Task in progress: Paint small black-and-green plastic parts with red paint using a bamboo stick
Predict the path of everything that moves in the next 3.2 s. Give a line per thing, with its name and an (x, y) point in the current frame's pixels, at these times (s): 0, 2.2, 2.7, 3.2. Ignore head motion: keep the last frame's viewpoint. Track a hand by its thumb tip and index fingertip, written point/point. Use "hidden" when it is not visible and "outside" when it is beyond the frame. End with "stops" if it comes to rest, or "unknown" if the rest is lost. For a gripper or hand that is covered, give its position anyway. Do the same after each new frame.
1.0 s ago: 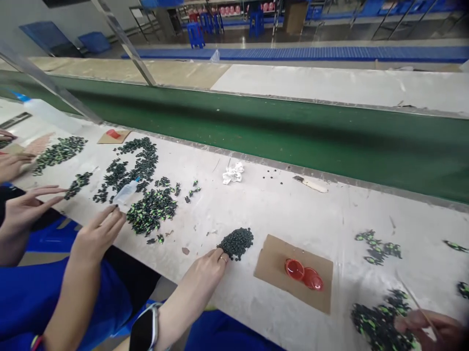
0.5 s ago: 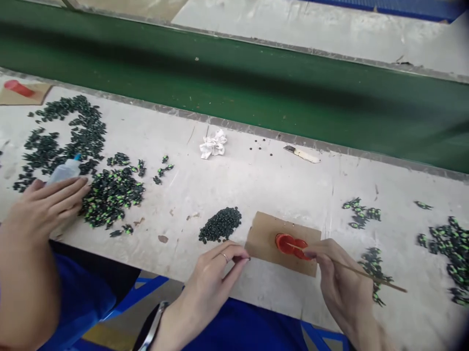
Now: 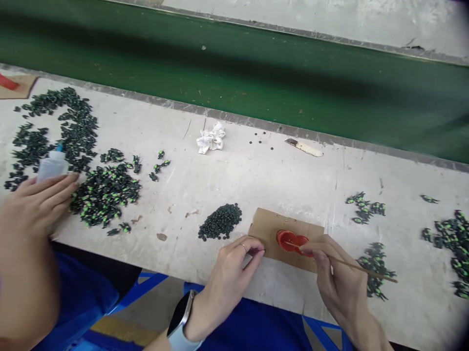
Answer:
bamboo stick: (341, 261) hidden (364, 314) (383, 286)
tiny black plastic cap: (262, 253) (285, 258) (280, 257) (269, 259)
left hand: (259, 251)/(266, 255) (292, 259)/(289, 262) (285, 256)/(281, 262) (273, 254)/(269, 263)

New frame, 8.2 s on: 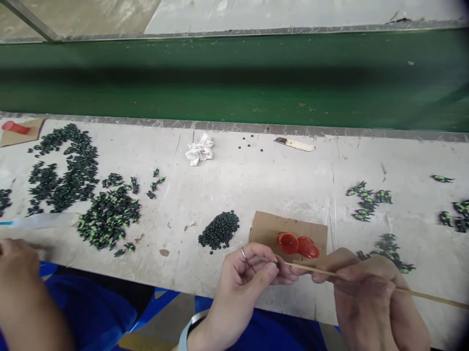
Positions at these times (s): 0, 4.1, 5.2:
left hand: (281, 262)/(281, 265) (253, 251)/(256, 253) (207, 254)/(213, 252)

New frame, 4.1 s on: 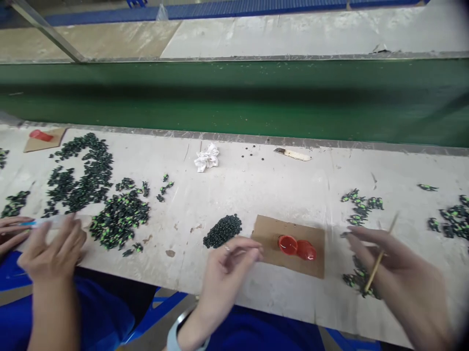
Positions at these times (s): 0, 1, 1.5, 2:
bamboo stick: hidden hidden (361, 250) (352, 260)
left hand: (255, 249)/(257, 252) (211, 255)/(216, 254) (209, 253)/(214, 255) (207, 250)/(213, 253)

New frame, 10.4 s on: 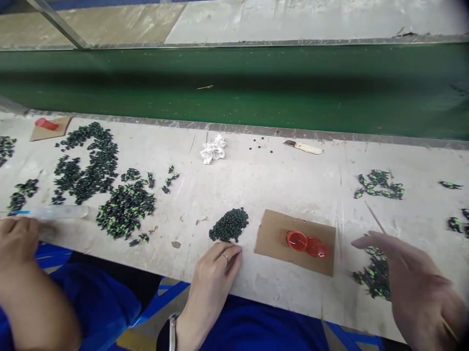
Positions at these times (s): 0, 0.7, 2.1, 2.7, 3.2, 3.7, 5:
bamboo stick: (409, 271) (352, 264) (378, 260) hidden hidden hidden (399, 242)
tiny black plastic cap: hidden hidden (273, 255) (277, 258) (279, 259) (256, 241) (275, 264)
black-and-green plastic part: (370, 235) (370, 235) (370, 235) (370, 235) (370, 235) hidden (360, 226)
left hand: (236, 252)/(242, 253) (261, 262)/(269, 265) (272, 251)/(275, 259) (277, 254)/(280, 259) (280, 255)/(282, 260) (259, 238)/(259, 239) (278, 258)/(276, 262)
right hand: (430, 270)/(369, 241) (325, 249)/(317, 258) (381, 254)/(354, 259) unknown

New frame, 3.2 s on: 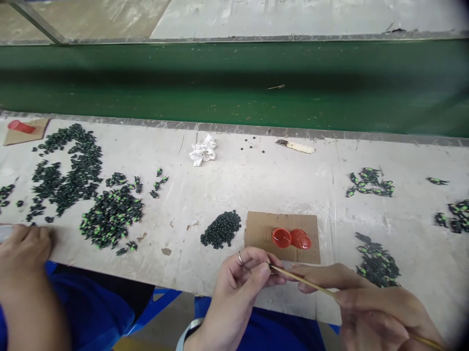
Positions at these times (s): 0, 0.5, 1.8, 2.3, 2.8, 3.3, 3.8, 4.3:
bamboo stick: hidden hidden (389, 241) (374, 259) (348, 291) (347, 295) (399, 224) (412, 226)
tiny black plastic cap: (270, 266) (246, 247) (264, 273) (280, 278) (280, 278) (281, 285) hidden hidden
black-and-green plastic part: (363, 238) hidden (351, 225) (330, 244) (290, 278) (291, 285) (359, 210) (361, 205)
left hand: (270, 262)/(273, 266) (249, 244)/(250, 245) (267, 267)/(265, 271) (282, 272)/(279, 281) (277, 272)/(277, 279) (282, 277)/(283, 286) (209, 245)/(212, 242) (215, 249)/(221, 250)

